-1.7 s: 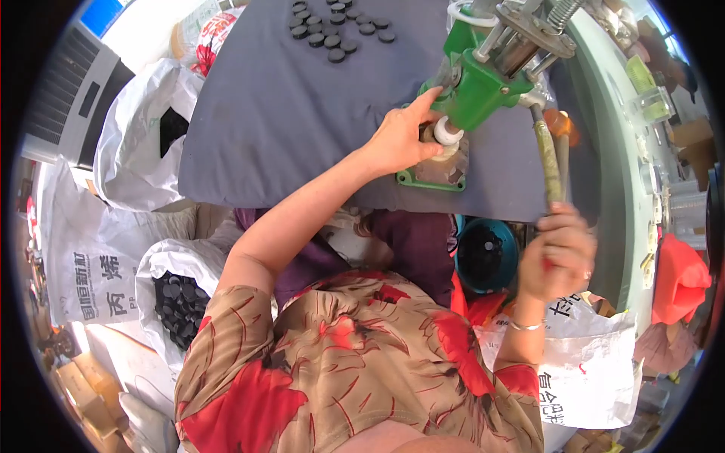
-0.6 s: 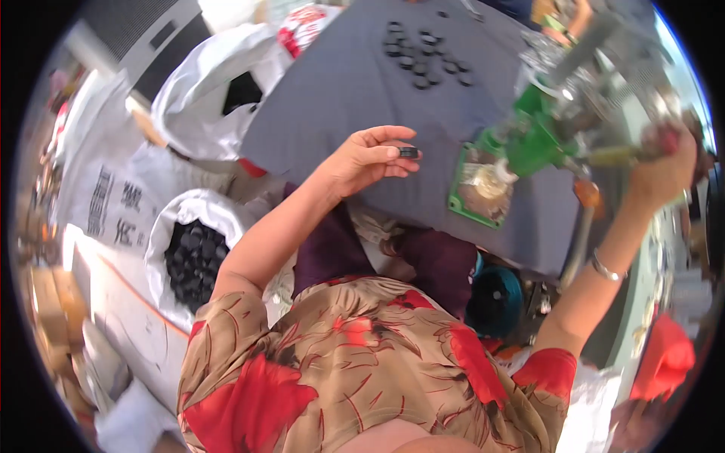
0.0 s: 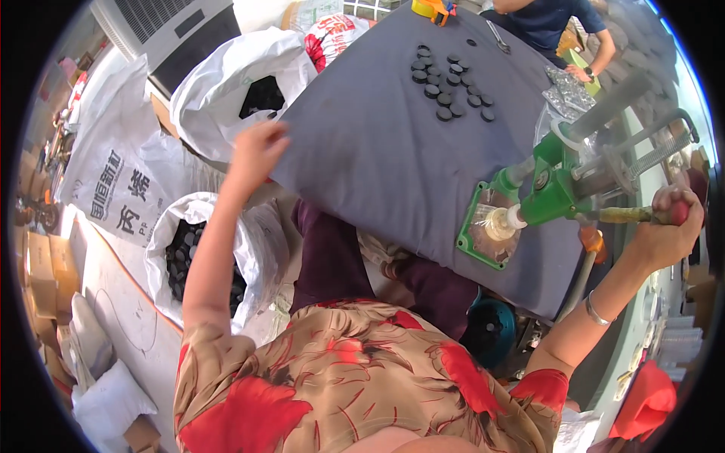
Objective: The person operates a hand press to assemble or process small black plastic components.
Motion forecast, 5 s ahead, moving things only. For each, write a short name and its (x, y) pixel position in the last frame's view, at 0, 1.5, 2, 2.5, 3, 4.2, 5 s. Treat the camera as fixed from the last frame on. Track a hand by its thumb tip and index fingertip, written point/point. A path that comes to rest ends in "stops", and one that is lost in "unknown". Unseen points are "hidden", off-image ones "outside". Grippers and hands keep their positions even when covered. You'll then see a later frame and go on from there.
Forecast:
press lever with red knob: (625, 214) (624, 219) (581, 269) (597, 262) (625, 213) (624, 210) (623, 207)
black plastic cap: (419, 76) (503, 219) (497, 215) (497, 213) hidden hidden hidden
black plastic cap: (432, 91) (432, 91) (432, 91) (432, 91) (432, 91) (431, 89) (487, 214)
left hand: (282, 142)/(281, 130) (498, 229)/(517, 184) (497, 231)/(514, 181) (500, 227)/(514, 182) (226, 213)/(228, 202) (428, 97)/(425, 68) (488, 228)/(505, 172)
right hand: (690, 202)/(680, 192) (683, 216)/(677, 197) (564, 346)/(559, 331) (619, 321)/(612, 305) (686, 193)/(675, 180) (694, 210)/(680, 189) (689, 204)/(676, 181)

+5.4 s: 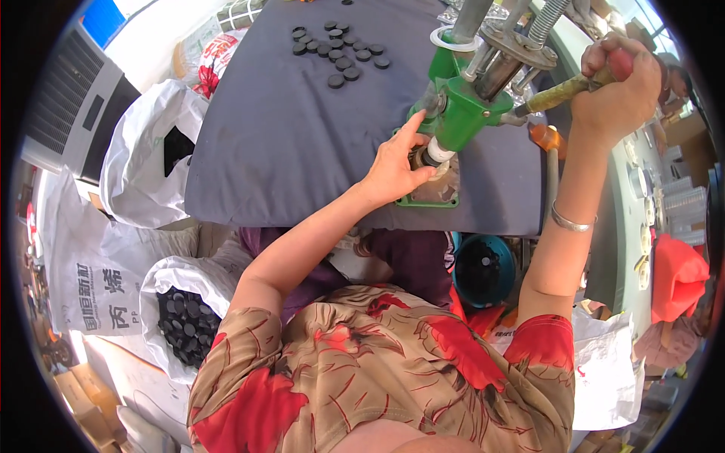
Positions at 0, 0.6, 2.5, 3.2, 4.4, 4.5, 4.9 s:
press lever with red knob: (557, 95) (547, 157) (553, 89) (552, 88) (555, 135) (543, 156) (525, 172)
black plastic cap: (335, 80) (335, 80) (333, 81) (339, 101) (420, 155) stops
left hand: (434, 173)/(422, 113) (435, 169)/(424, 111) (338, 88)/(332, 64) (342, 107)/(341, 78) (431, 170)/(421, 115) (430, 168)/(423, 112) (429, 163)/(422, 111)
right hand: (623, 57)/(608, 38) (609, 245)/(593, 219) (639, 51)/(609, 35) (639, 49)/(610, 32) (641, 184)/(620, 166) (600, 242)/(581, 224) (535, 252)/(527, 238)

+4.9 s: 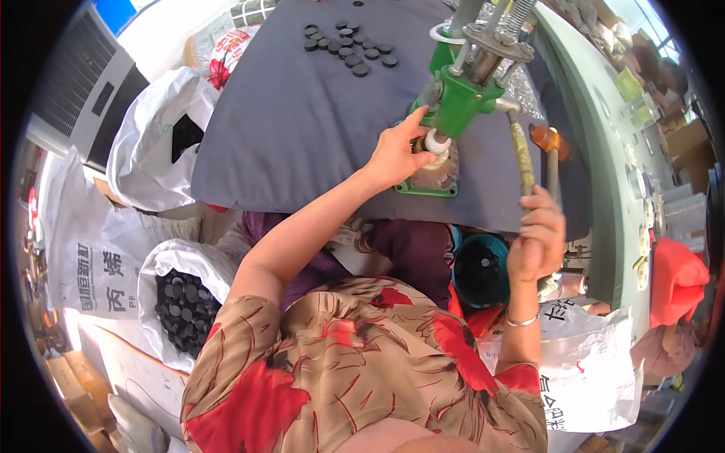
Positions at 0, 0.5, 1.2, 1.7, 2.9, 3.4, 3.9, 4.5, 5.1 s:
press lever with red knob: (523, 161) (545, 84) (553, 98) (551, 96) (549, 98) (541, 131) (515, 176) (549, 122) (555, 96)
black plastic cap: (421, 145) (194, 202) hidden hidden hidden hidden hidden hidden hidden
black plastic cap: (360, 70) (360, 70) (360, 70) (362, 74) (426, 151) (424, 148) (424, 150) (399, 137) hidden
left hand: (432, 157)/(427, 106) (205, 202)/(201, 191) (314, 93)/(312, 78) (363, 80)/(361, 68) (426, 160)/(441, 122) (433, 162)/(434, 118) (432, 165)/(436, 118) (402, 151)/(398, 119) (174, 227)/(167, 217)
right hand: (533, 238)/(525, 226) (625, 42)/(600, 24) (623, 42)/(600, 40) (636, 56)/(605, 41) (630, 57)/(597, 36) (626, 202)/(613, 152) (492, 261)/(501, 250) (635, 125)/(610, 104) (624, 50)/(606, 41)

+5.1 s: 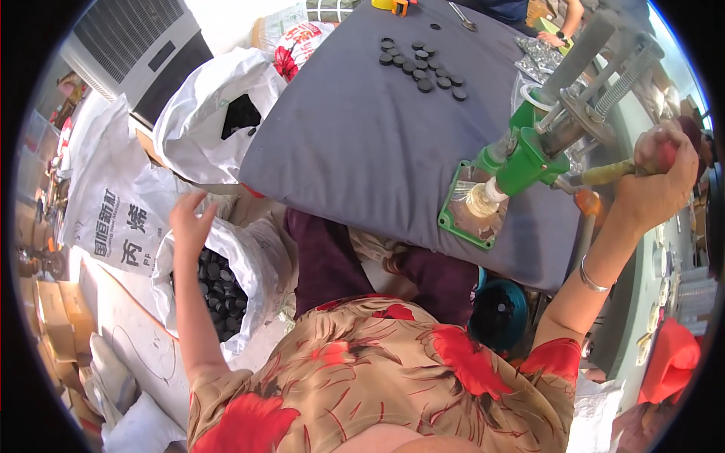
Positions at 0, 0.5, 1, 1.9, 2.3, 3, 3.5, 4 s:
press lever with red knob: (608, 172) (608, 170) (609, 171) (607, 181) (584, 221) (563, 237) (611, 174) (606, 169)
black plastic cap: (425, 85) (422, 86) (417, 97) (478, 191) (476, 188) (475, 189) (284, 171) hidden
left hand: (213, 206)/(207, 194) (420, 93)/(421, 79) (416, 105)/(422, 86) (482, 206)/(495, 163) (481, 206)/(494, 161) (481, 207)/(495, 163) (282, 186)/(283, 172) (282, 121)/(276, 101)
right hand: (677, 141)/(663, 129) (688, 155)/(668, 139) (685, 150)/(668, 134) (670, 168)/(667, 156) (605, 331)/(609, 289) (546, 317)/(545, 300) (674, 129)/(656, 118) (670, 143)/(664, 126)

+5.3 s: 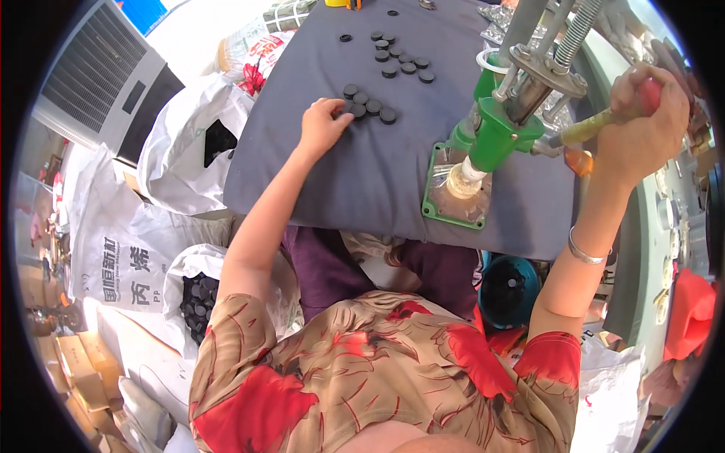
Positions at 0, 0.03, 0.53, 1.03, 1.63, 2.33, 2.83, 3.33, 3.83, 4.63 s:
press lever with red knob: (586, 129) (586, 130) (589, 128) (588, 127) (567, 188) (565, 201) (588, 123) (583, 124) (591, 126) (589, 126)
black plastic cap: (343, 108) (344, 110) (401, 136) (453, 174) (456, 172) (457, 171) (212, 232) hidden hidden hidden
left hand: (347, 111)/(340, 100) (354, 115)/(345, 102) (406, 151)/(397, 130) (461, 188)/(462, 163) (463, 186)/(463, 164) (463, 186)/(465, 158) (220, 242)/(215, 231) (307, 118)/(305, 87) (350, 99)/(346, 70) (356, 97)/(341, 62)
right hand: (667, 84)/(645, 66) (668, 85)/(645, 66) (644, 89)/(635, 71) (657, 84)/(643, 69) (618, 294)/(610, 255) (594, 280)/(580, 261) (655, 75)/(641, 61) (664, 81)/(637, 62) (676, 97)/(646, 74) (674, 94)/(645, 68)

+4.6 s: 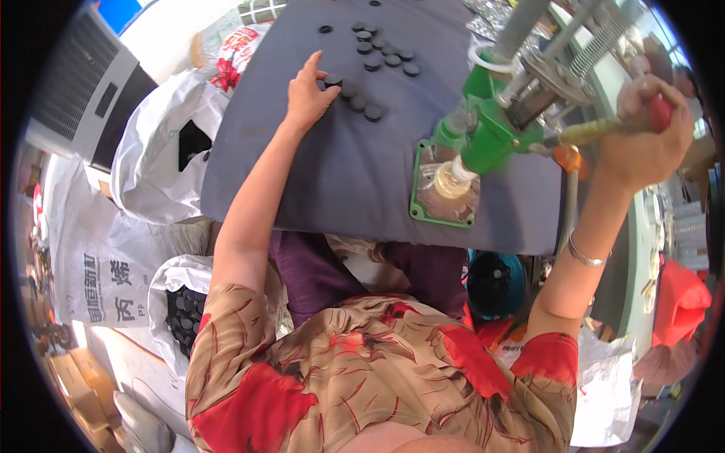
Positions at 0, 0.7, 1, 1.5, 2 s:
press lever with red knob: (590, 131) (587, 129) (591, 161) (541, 209) (573, 189)
black plastic cap: (333, 80) (447, 170) (446, 168) (444, 166) (441, 163)
left hand: (337, 90)/(322, 53) (452, 182)/(458, 130) (452, 181)/(455, 125) (452, 187)/(454, 131) (450, 180)/(450, 128)
right hand: (678, 110)/(652, 80) (671, 102)/(650, 71) (672, 181)/(666, 156) (536, 311)/(532, 291) (646, 250)/(616, 225)

